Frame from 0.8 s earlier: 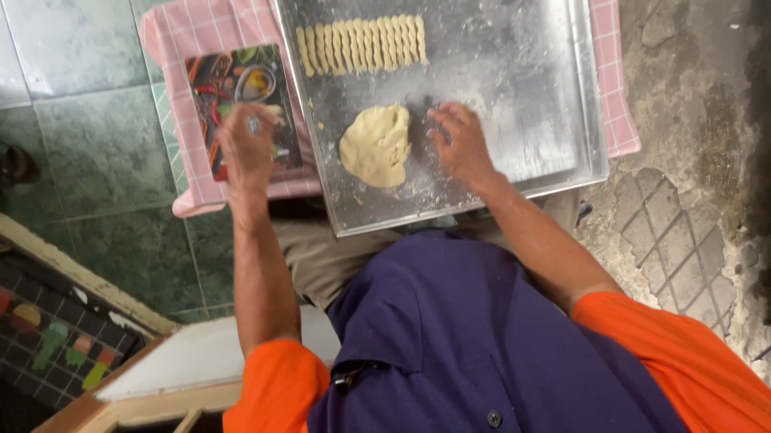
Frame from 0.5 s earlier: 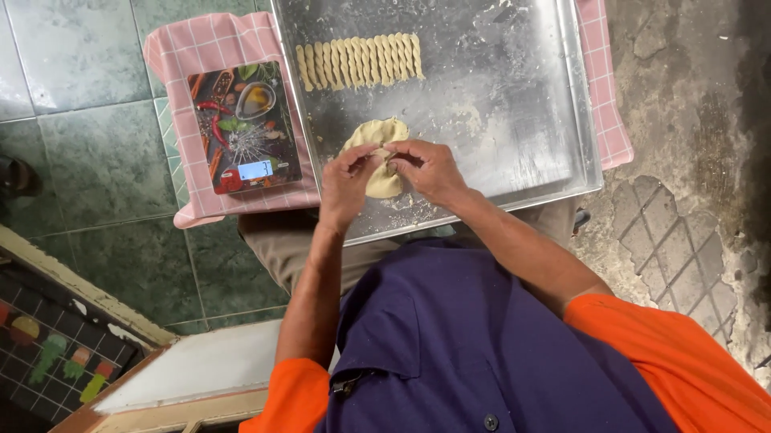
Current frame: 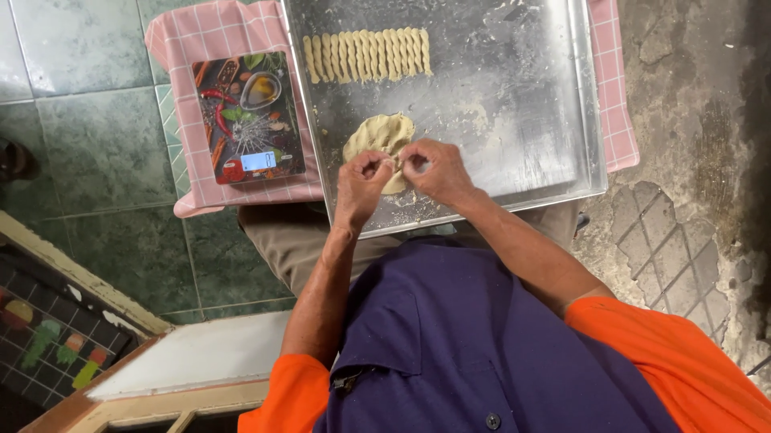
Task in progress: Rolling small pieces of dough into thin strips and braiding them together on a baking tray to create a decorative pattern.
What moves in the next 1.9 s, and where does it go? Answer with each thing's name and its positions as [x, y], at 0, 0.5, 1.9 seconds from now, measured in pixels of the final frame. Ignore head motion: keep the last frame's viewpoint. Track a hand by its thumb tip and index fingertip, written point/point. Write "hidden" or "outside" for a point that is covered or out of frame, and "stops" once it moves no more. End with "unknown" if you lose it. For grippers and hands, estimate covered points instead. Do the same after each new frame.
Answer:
small piece of dough: [395, 161] [252, 114] [248, 106]
left hand: [388, 165]/[389, 160] [245, 108]/[243, 104] [208, 105]/[209, 90]
right hand: [404, 162]/[403, 159] [432, 131]/[435, 128] [434, 126]/[434, 120]

